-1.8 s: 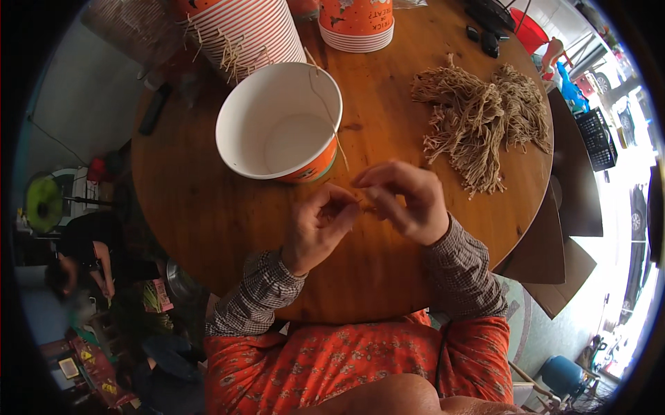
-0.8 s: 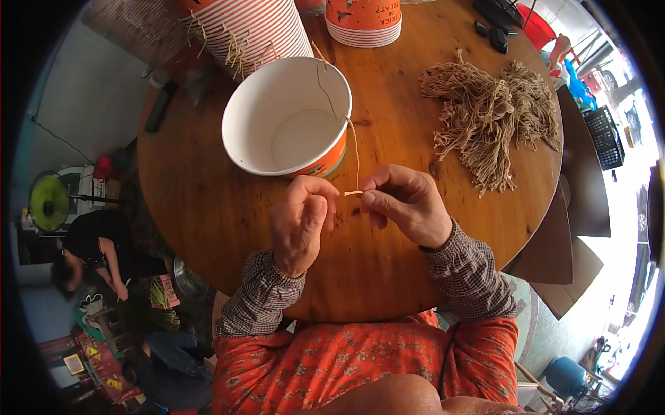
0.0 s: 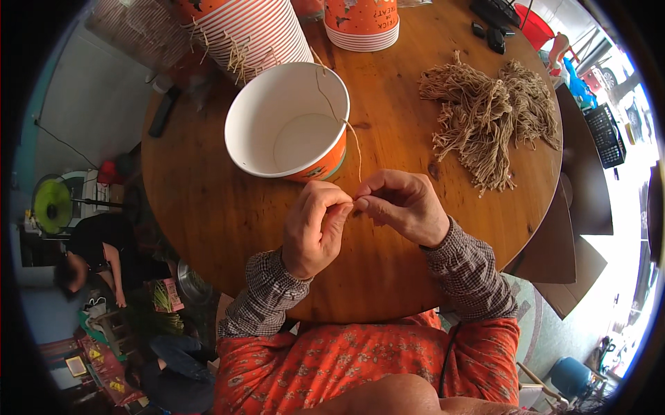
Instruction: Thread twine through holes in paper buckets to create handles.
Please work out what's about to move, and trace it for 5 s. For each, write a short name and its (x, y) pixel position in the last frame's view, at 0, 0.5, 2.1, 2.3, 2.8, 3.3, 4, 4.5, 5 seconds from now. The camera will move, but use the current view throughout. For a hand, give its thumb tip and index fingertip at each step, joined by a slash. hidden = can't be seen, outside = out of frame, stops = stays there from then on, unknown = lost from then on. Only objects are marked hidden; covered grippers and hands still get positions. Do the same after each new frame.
orange Halloween paper bucket: (288, 121) (288, 121) (337, 127) (340, 127) (330, 133) (342, 133) (352, 130) (372, 137) (386, 129)
piece of tan twine: (349, 126) (350, 119) (366, 91) (372, 91) (358, 95) (376, 132) (390, 142) (417, 143) (375, 132)
left hand: (349, 201)/(345, 198) (223, 152)/(231, 130) (344, 170)/(348, 160) (349, 174)/(353, 162) (357, 158)/(365, 142) (379, 154)/(382, 148) (376, 146)/(374, 137) (396, 119)/(398, 118) (427, 161)/(426, 163)
right hand: (361, 201)/(358, 196) (422, 139)/(418, 144) (376, 160)/(375, 153) (375, 161)/(377, 157) (373, 164)/(373, 158) (388, 164)/(387, 145) (428, 153)/(427, 131) (430, 159)/(443, 144) (432, 149)/(447, 131)

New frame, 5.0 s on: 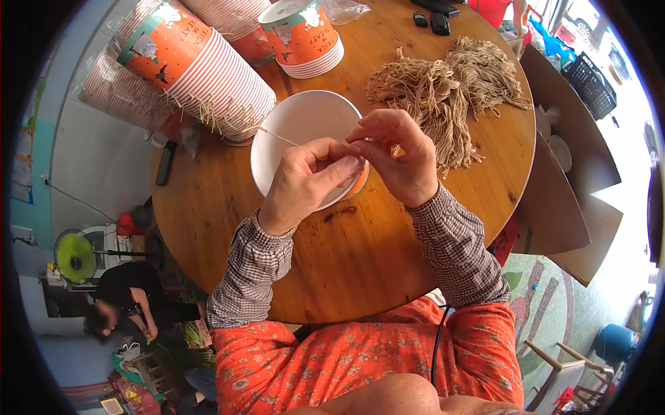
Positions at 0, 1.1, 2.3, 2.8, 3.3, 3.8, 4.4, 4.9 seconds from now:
piece of tan twine: (301, 146) (354, 133) (357, 133) (351, 129) (349, 131) (296, 130) (301, 128) (348, 121)
left hand: (353, 157)/(357, 159) (347, 130)/(354, 127) (349, 133)/(349, 138) (345, 129)/(341, 135) (342, 130)/(347, 130) (351, 144)/(361, 141) (354, 144)/(363, 141) (335, 127)/(343, 138)
right hand: (356, 145)/(363, 126) (356, 136)/(359, 131) (375, 125)/(373, 115) (366, 136)/(371, 130) (372, 130)/(377, 124) (353, 152)/(355, 143) (360, 137)/(361, 136) (394, 112)/(396, 109)

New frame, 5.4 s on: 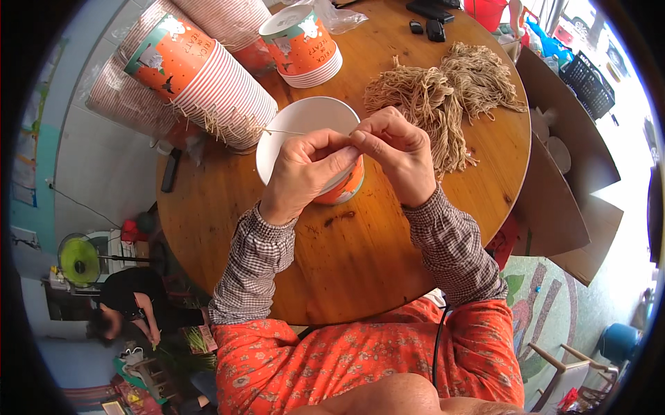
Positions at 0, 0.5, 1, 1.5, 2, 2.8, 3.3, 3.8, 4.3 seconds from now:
orange Halloween paper bucket: (311, 147) (303, 151) (286, 157) (281, 168) (282, 165) (273, 164) (280, 164) stops
piece of tan twine: (301, 134) (288, 134) (290, 157) (289, 169) (293, 163) (273, 163) (276, 163) (285, 159) (283, 158)
left hand: (350, 146)/(357, 144) (322, 150)/(332, 150) (300, 175)/(310, 174) (301, 182)/(304, 181) (298, 183)/(296, 176) (287, 169)/(300, 177) (294, 172)/(309, 178) (302, 174)/(317, 179) (302, 175)/(316, 178)
right hand: (356, 139)/(355, 133) (334, 151)/(326, 145) (318, 181)/(318, 177) (322, 193)/(325, 190) (318, 189)/(319, 183) (312, 180)/(314, 177) (317, 175)/(316, 170) stops

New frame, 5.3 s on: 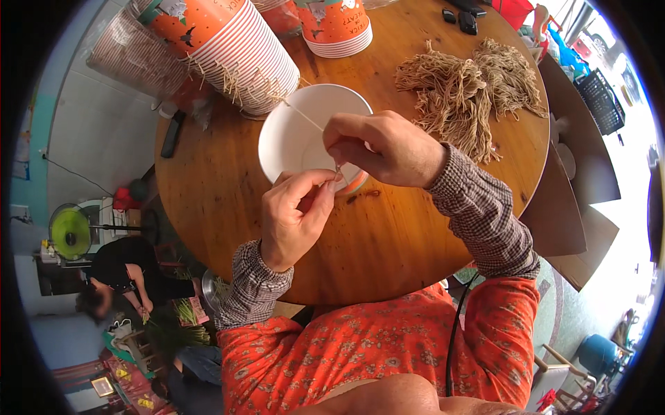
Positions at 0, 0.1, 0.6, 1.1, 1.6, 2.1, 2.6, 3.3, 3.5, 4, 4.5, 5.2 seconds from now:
orange Halloween paper bucket: (316, 139) (316, 143) (320, 135) (333, 134) (345, 144) (361, 131) outside (185, 3) (192, 8) (190, 13) stops
piece of tan twine: (320, 130) (330, 129) (344, 129) (348, 129) (366, 145) (360, 200) hidden hidden hidden hidden hidden hidden
orange Halloween paper bucket: (334, 19) (334, 19) (334, 19) (334, 19) (334, 19) (334, 19) (334, 19) (334, 19) (334, 19) (334, 19) (334, 19) (323, 8)
left hand: (331, 185)/(332, 178) (314, 182)/(316, 177) (309, 182)/(304, 165) (335, 178)/(331, 167) (321, 188)/(314, 184) (338, 186)/(342, 179) (161, 38)/(158, 35) (138, 8)/(114, 5) (170, 13)/(137, 5) (339, 73)/(331, 52) (343, 62)/(333, 43) (345, 60)/(335, 44)
right hand: (339, 153)/(338, 147) (343, 160)/(344, 153) (355, 154)/(361, 152) (349, 176)/(348, 169) (423, 112)/(418, 99) (388, 228)/(371, 203) (432, 132)/(429, 110) (418, 153)/(411, 128) (417, 154)/(410, 129) (417, 80)/(408, 60) (348, 9)/outside outside

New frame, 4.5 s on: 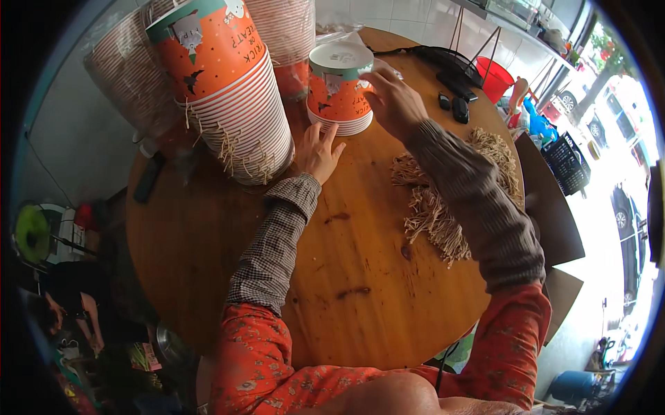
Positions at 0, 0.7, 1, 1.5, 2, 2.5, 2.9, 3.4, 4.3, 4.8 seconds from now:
orange Halloween paper bucket: (340, 83) (335, 83) (331, 83) (336, 159) (342, 255) (355, 241) (355, 241) (355, 241) (346, 227) (337, 224)
piece of tan twine: hidden hidden hidden hidden hidden hidden hidden (425, 220) (398, 263) (379, 251)
left hand: (341, 143)/(335, 122) (344, 143)/(338, 124) (358, 154)/(349, 128) (343, 147)/(334, 125) (327, 155)/(324, 148) (330, 162)/(327, 157) (331, 163)/(329, 160) (276, 194)/(276, 174) (336, 272)/(339, 257) (364, 263)/(362, 257)
right hand: (366, 95)/(362, 76) (331, 68)/(336, 64) (318, 68)/(325, 65) outside (381, 231)/(379, 224) (428, 179)/(433, 179) (432, 189)/(431, 186) (431, 214)/(433, 204) (357, 305)/(359, 304) (379, 258)/(380, 257)

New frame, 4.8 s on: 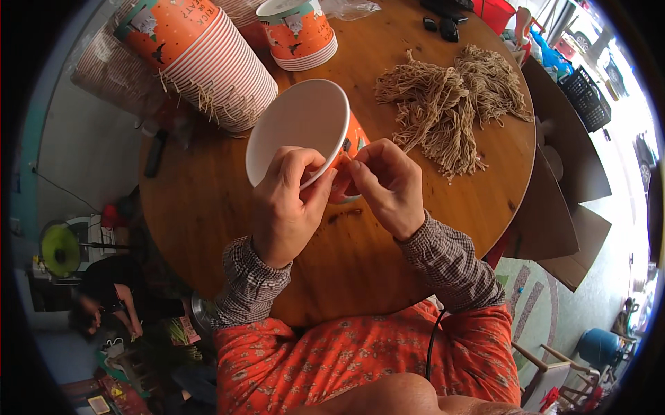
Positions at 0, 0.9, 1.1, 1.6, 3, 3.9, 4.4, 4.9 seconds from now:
orange Halloween paper bucket: (308, 140) (302, 132) (302, 131) (301, 132) (292, 143) (292, 144) (290, 144) (297, 145)
piece of tan twine: (351, 159) (407, 152) (398, 155) (341, 175) (337, 157) (342, 167) (335, 153) (396, 135)
left hand: (331, 170)/(321, 161) (327, 166)/(308, 173) (347, 184)/(322, 187) (340, 172)/(330, 173) (323, 170)/(324, 151) (325, 163)/(331, 156) (317, 148)/(318, 147) (349, 165)/(348, 143)
right hand: (352, 166)/(354, 167) (348, 180)/(348, 181) (346, 192)/(342, 190) (345, 180)/(344, 174) (346, 161)/(346, 165) (343, 168)/(343, 167) (344, 165)/(345, 161) (355, 165)/(352, 154)

